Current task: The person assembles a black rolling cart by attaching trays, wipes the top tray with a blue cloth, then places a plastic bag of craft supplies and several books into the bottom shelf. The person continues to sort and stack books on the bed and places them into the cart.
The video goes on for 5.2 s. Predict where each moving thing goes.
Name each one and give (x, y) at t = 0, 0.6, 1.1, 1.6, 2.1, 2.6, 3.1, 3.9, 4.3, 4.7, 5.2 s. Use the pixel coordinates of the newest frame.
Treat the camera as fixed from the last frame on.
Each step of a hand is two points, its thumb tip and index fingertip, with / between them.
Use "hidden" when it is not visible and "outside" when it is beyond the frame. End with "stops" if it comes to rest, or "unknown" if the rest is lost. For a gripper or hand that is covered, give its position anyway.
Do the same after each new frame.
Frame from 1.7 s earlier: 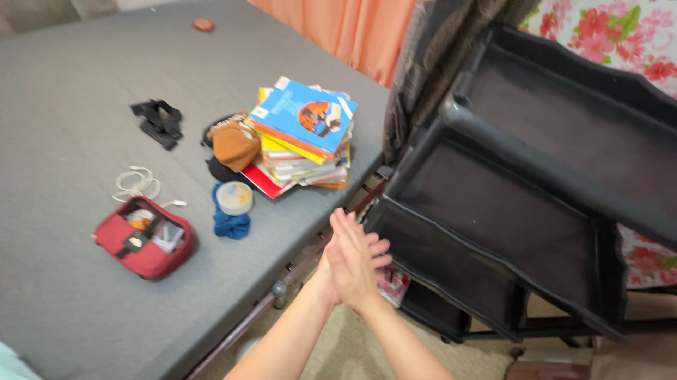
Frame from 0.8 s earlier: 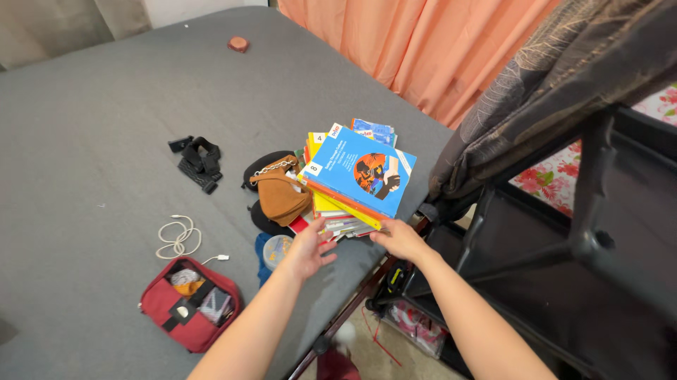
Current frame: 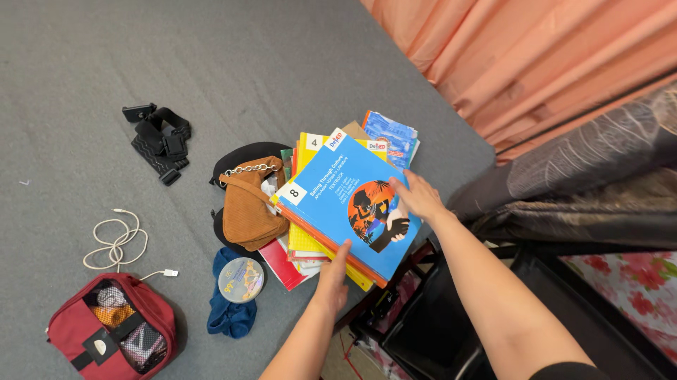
stack of textbooks with blue cover: (349, 206) (350, 232) (348, 230) (359, 187) (355, 194) (362, 220) (346, 276) outside outside outside outside
left hand: (347, 244)/(337, 251) (338, 251)/(334, 254) (326, 238)/(313, 246) (332, 196)/(304, 206) (321, 207)/(304, 212) (337, 245)/(332, 247) (316, 284)/(310, 290) outside outside outside outside
right hand: (393, 182)/(408, 168) (390, 219)/(396, 235) (385, 235)/(391, 252) (389, 203)/(396, 214) (383, 210)/(386, 216) (388, 235)/(382, 245) (370, 289)/(362, 292) outside outside outside outside

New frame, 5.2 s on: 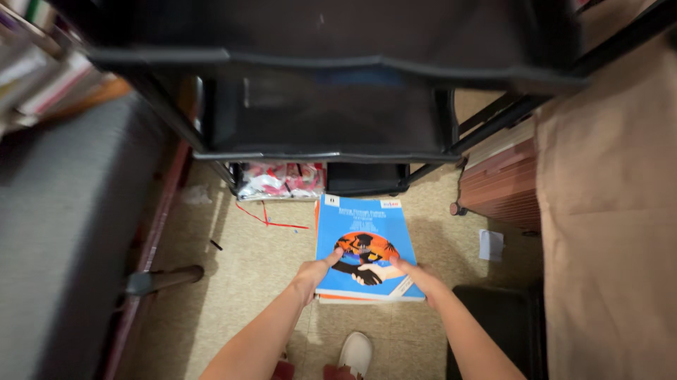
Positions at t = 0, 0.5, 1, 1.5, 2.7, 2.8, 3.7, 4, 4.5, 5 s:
stack of textbooks with blue cover: (365, 248) (363, 225) (356, 206) (355, 197) (357, 180) (357, 180) (353, 177) (353, 174) (311, 204) (311, 204)
left hand: (341, 251)/(339, 265) (349, 223)/(347, 233) (343, 192)/(342, 200) (349, 201)/(354, 206) (345, 185)/(349, 165) (344, 180)/(349, 165) (334, 169)/(326, 161) (332, 176)/(325, 170) (336, 203)/(334, 191) (279, 268)/(267, 261)
right hand: (395, 261)/(394, 267) (392, 230)/(394, 234) (393, 210)/(388, 208) (388, 199)/(387, 200) (372, 193)/(383, 167) (372, 192)/(383, 167) (385, 172)/(390, 165) (383, 178)/(389, 169) (374, 195)/(388, 179) (318, 239)/(324, 223)

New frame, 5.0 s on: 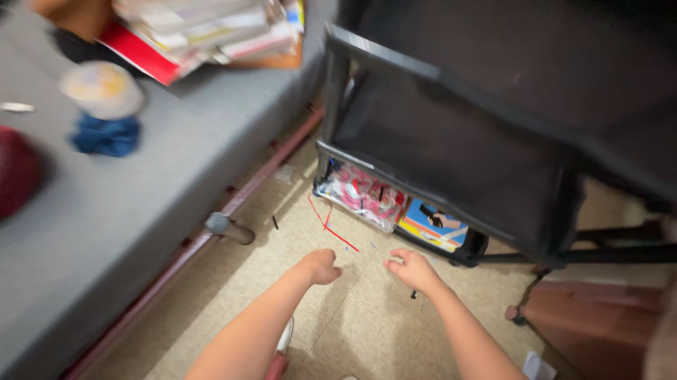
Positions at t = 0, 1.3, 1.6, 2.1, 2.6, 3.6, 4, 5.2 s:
stack of textbooks with orange cover: hidden outside outside outside outside (161, 81) (222, 208) (414, 305)
left hand: (339, 272)/(330, 262) (34, 119)/(32, 126) (61, 61)/(70, 93) (150, 48)/(161, 82) (182, 55)/(159, 77) (124, 98)/(142, 127) (199, 206)/(201, 234) (387, 303)/(361, 314)
right hand: (384, 265)/(392, 254) (204, 110)/(229, 107) (200, 78)/(223, 75) (251, 19)/(277, 14) (250, 36)/(260, 55) (193, 111)/(207, 122) (249, 213)/(257, 225) (432, 332)/(426, 339)

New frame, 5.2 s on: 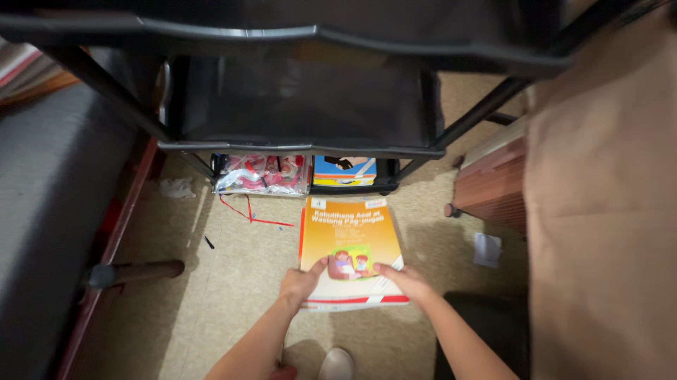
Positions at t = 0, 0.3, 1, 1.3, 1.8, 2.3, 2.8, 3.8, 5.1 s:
stack of textbooks with orange cover: (350, 251) (349, 215) (342, 196) (349, 181) (350, 163) (348, 156) (348, 158) (348, 158) hidden
left hand: (327, 260)/(309, 279) (327, 225)/(306, 236) (323, 200)/(314, 208) (328, 189)/(327, 191) (337, 195)/(334, 190) (335, 190)/(329, 178) (322, 206)/(318, 200) (92, 274)/(110, 255) outside
right hand: (378, 267)/(378, 274) (372, 237)/(373, 239) (372, 223)/(367, 223) (377, 201)/(377, 203) (376, 177)/(377, 179) (373, 166)/(378, 165) (367, 178)/(371, 181) (273, 201)/(273, 202) outside

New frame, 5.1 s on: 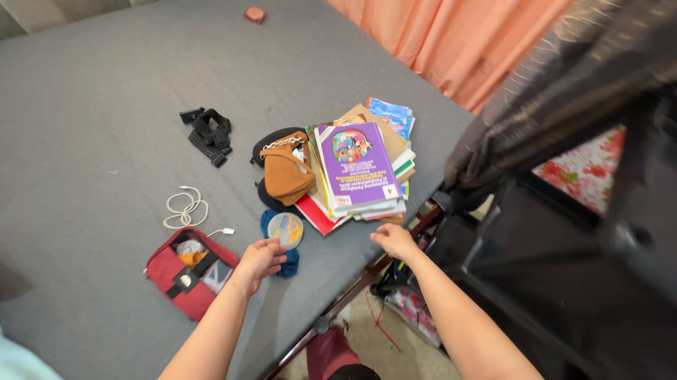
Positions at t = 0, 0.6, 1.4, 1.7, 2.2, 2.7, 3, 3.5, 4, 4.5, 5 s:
stack of textbooks with purple cover: (357, 165) (357, 167) (339, 157) (346, 163) (372, 194) (349, 162) (345, 163) (360, 148) (358, 147) (352, 158) (358, 161)
left hand: (279, 246)/(280, 241) (311, 222)/(309, 217) (317, 213)/(316, 216) (329, 216)/(325, 217) (324, 213)/(322, 216) (305, 202)/(307, 212) (312, 187)/(317, 209) (364, 182)/(364, 186) (314, 215)/(311, 219) (322, 202)/(322, 204) (311, 210)/(315, 211)
right hand: (372, 236)/(380, 230) (379, 204)/(400, 200) (371, 187)/(377, 184) (380, 196)/(378, 200) (400, 224)/(395, 228) (357, 197)/(357, 199) (345, 203)/(342, 207) (378, 179)/(374, 177) (364, 168)/(362, 171) (346, 193)/(345, 205) (359, 194)/(355, 199)

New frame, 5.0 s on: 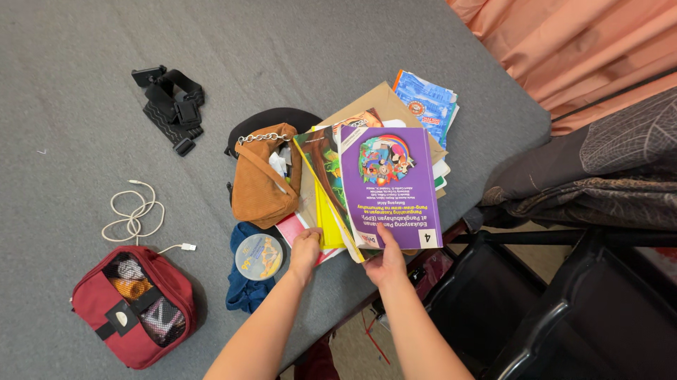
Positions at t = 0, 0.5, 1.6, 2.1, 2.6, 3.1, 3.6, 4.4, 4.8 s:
stack of textbooks with purple cover: (386, 188) (391, 189) (396, 282) (409, 350) outside outside outside outside outside
left hand: (316, 231)/(322, 229) (342, 230)/(344, 239) (304, 252)/(323, 249) (330, 317)/(357, 303) outside outside outside outside unknown
right hand: (380, 226)/(374, 226) (385, 224)/(367, 227) (403, 332)/(398, 322) outside outside outside outside outside unknown

